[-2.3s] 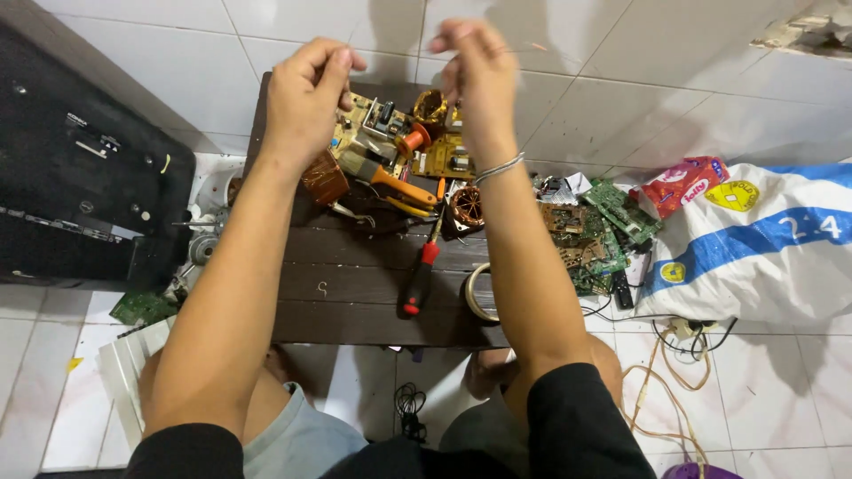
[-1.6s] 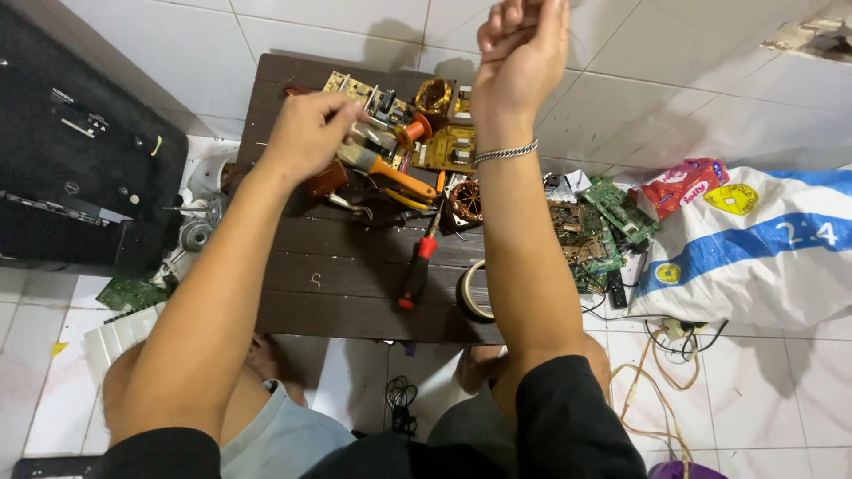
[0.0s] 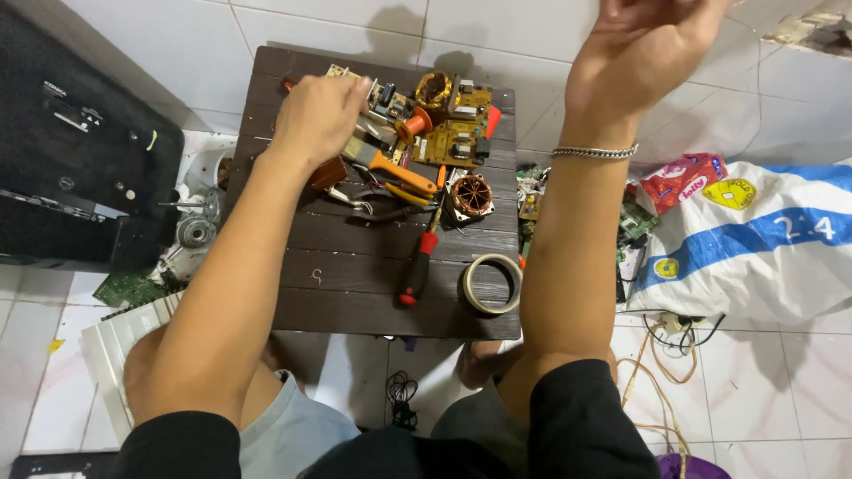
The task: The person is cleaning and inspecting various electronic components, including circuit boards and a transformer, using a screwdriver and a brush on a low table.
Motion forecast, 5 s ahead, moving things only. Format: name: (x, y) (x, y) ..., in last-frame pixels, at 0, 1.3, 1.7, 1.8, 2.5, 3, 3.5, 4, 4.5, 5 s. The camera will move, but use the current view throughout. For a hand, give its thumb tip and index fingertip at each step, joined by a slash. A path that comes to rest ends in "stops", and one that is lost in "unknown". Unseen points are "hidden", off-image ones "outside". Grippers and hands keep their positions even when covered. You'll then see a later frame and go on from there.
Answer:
copper-wound deflection yoke coil: (326, 173) (306, 134) (300, 132) (301, 132) (339, 139) (333, 170) stops
thin copper wire strand: (466, 47) (366, 59) (403, 10) (418, 20) (343, 19) (418, 21) (229, 8) (356, 50) (391, 63) (349, 130)
left hand: (365, 81)/(357, 112) (343, 162)/(278, 88) (329, 152)/(292, 153) (329, 149)/(296, 151) (365, 159)/(340, 118) outside/(232, 25) (192, 5)/outside (357, 52)/(364, 64) (331, 87)/(342, 125) (281, 68)/(310, 88)
right hand: outside/(635, 1) (369, 60)/(375, 103) (389, 14)/(375, 56) (390, 15)/(378, 58) (342, 32)/(347, 78) (423, 43)/(414, 30) (454, 70)/(471, 47) (372, 68)/(364, 6) (461, 44)/(452, 36) (380, 151)/(374, 153)

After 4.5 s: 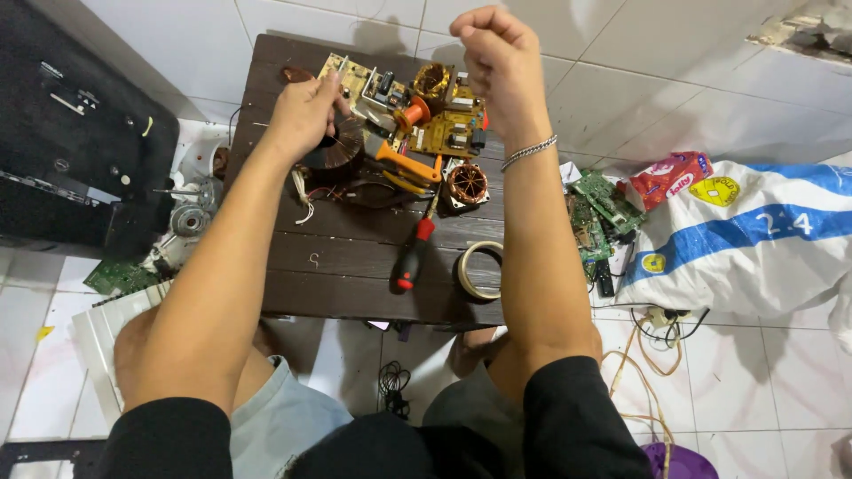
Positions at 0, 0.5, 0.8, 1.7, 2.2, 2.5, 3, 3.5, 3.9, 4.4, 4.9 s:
thin copper wire strand: (393, 51) (350, 117) (340, 123) (343, 138) (374, 100) (367, 92) (361, 90) (359, 95) (361, 86) (366, 89) (367, 92)
left hand: (333, 75)/(343, 112) (283, 55)/(312, 75) (291, 73)/(302, 74) (292, 71)/(321, 95) (359, 95)/(365, 128) (305, 76)/(329, 99) (312, 78)/(330, 102) (349, 74)/(356, 99) (362, 86)/(366, 96) stops
right hand: (461, 32)/(453, 24) (380, 139)/(374, 141) (350, 147)/(350, 142) (364, 151)/(360, 148) (390, 105)/(389, 112) (407, 102)/(401, 102) (426, 75)/(399, 74) (371, 110)/(374, 98) (361, 111)/(357, 98) stops

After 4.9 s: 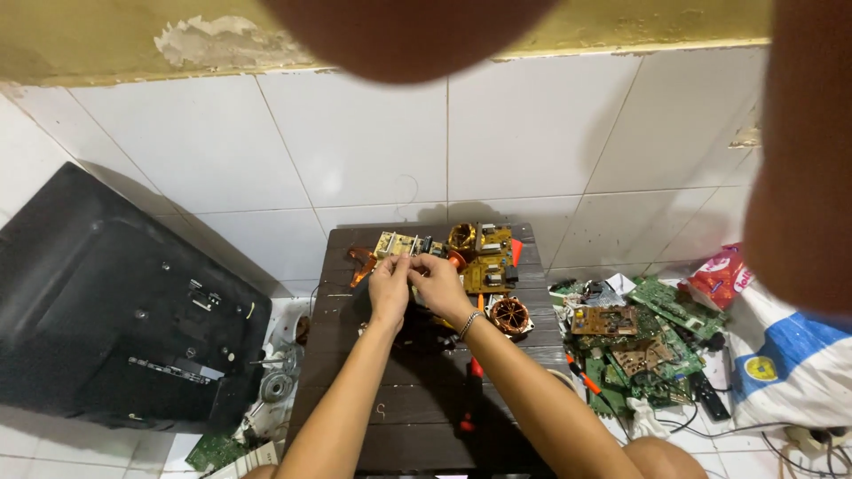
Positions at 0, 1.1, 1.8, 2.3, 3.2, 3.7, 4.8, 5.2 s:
thin copper wire strand: (409, 258) (412, 257) (410, 256) (408, 263) (399, 262) (406, 279) (406, 254) (404, 276)
left hand: (407, 256)/(411, 262) (406, 257)/(413, 263) (407, 255)/(409, 262) (407, 259)/(409, 264) (397, 256)/(407, 262) (374, 249)/(389, 265) (404, 250)/(420, 259) (362, 250)/(379, 266)
right hand: (407, 276)/(404, 269) (412, 273)/(406, 273) (407, 275)/(403, 268) (404, 278)/(402, 272) (402, 281)/(400, 274) (432, 293)/(431, 295) (408, 265)/(402, 260) (426, 290)/(419, 289)

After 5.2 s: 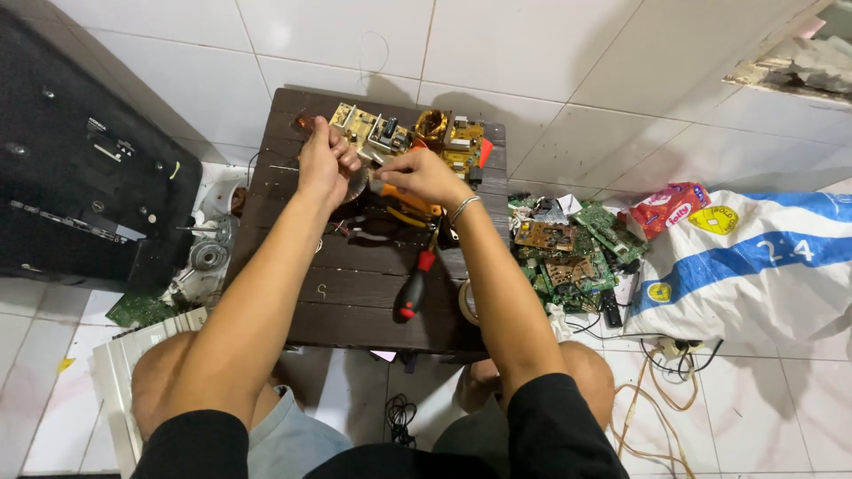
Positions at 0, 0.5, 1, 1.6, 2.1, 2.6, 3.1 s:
thin copper wire strand: (362, 157) (378, 140) (372, 133) (367, 143) (365, 140) (360, 145) (361, 146)
left hand: (315, 117)/(335, 141) (363, 132)/(369, 162) (367, 129)/(379, 141) (354, 125)/(379, 126) (357, 131)/(376, 145) stops
right hand: (385, 177)/(378, 174) (391, 151)/(391, 147) (373, 152)/(369, 141) (350, 175)/(350, 164) (360, 170)/(361, 162) (364, 166)/(368, 168) (363, 166)/(373, 170)

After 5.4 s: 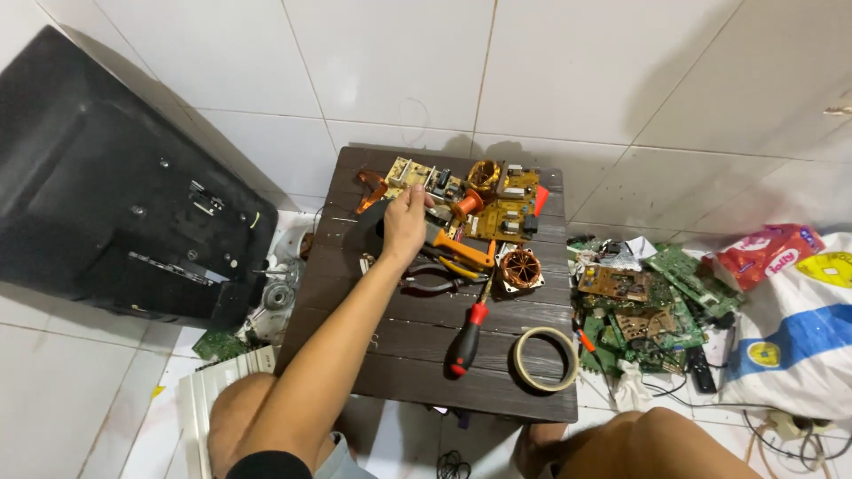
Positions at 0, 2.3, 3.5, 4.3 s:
thin copper wire strand: (418, 186) (412, 184) (423, 210) (421, 203)
left hand: (418, 189)/(432, 209) (411, 185)/(424, 206) (393, 191)/(410, 212) (378, 189)/(396, 210)
right hand: (842, 323)/(827, 291) outside (450, 225)/(451, 227) (454, 206)/(454, 201)

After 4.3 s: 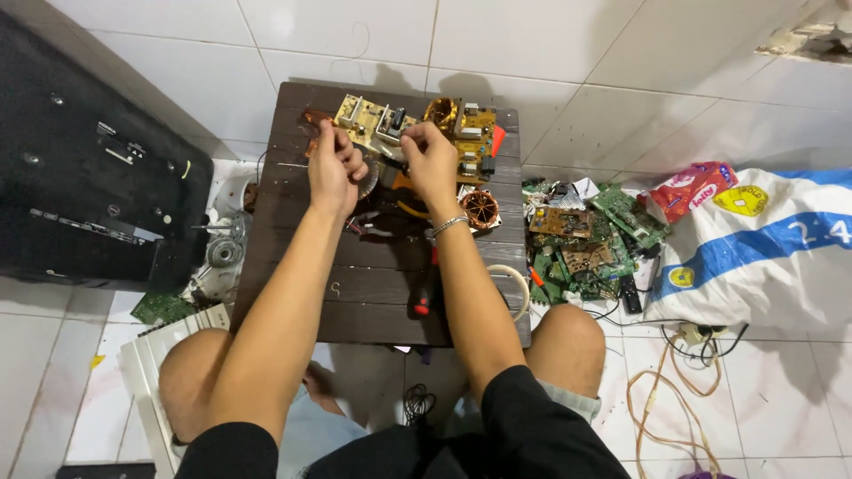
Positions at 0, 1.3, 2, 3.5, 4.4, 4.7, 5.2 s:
thin copper wire strand: (370, 137) (396, 145) (389, 127) (440, 121) (397, 130) (397, 131) (388, 128)
left hand: (321, 120)/(343, 144) (376, 128)/(378, 165) (378, 111)/(384, 136) (423, 148)/(409, 177) (394, 135)/(396, 134) (377, 120)/(395, 146) (338, 113)/(361, 128)
right hand: (404, 142)/(404, 136) (416, 160)/(414, 150) (395, 134)/(390, 130) (453, 89)/(457, 92) (405, 131)/(400, 128) (408, 129)/(403, 131) (421, 128)/(416, 125)

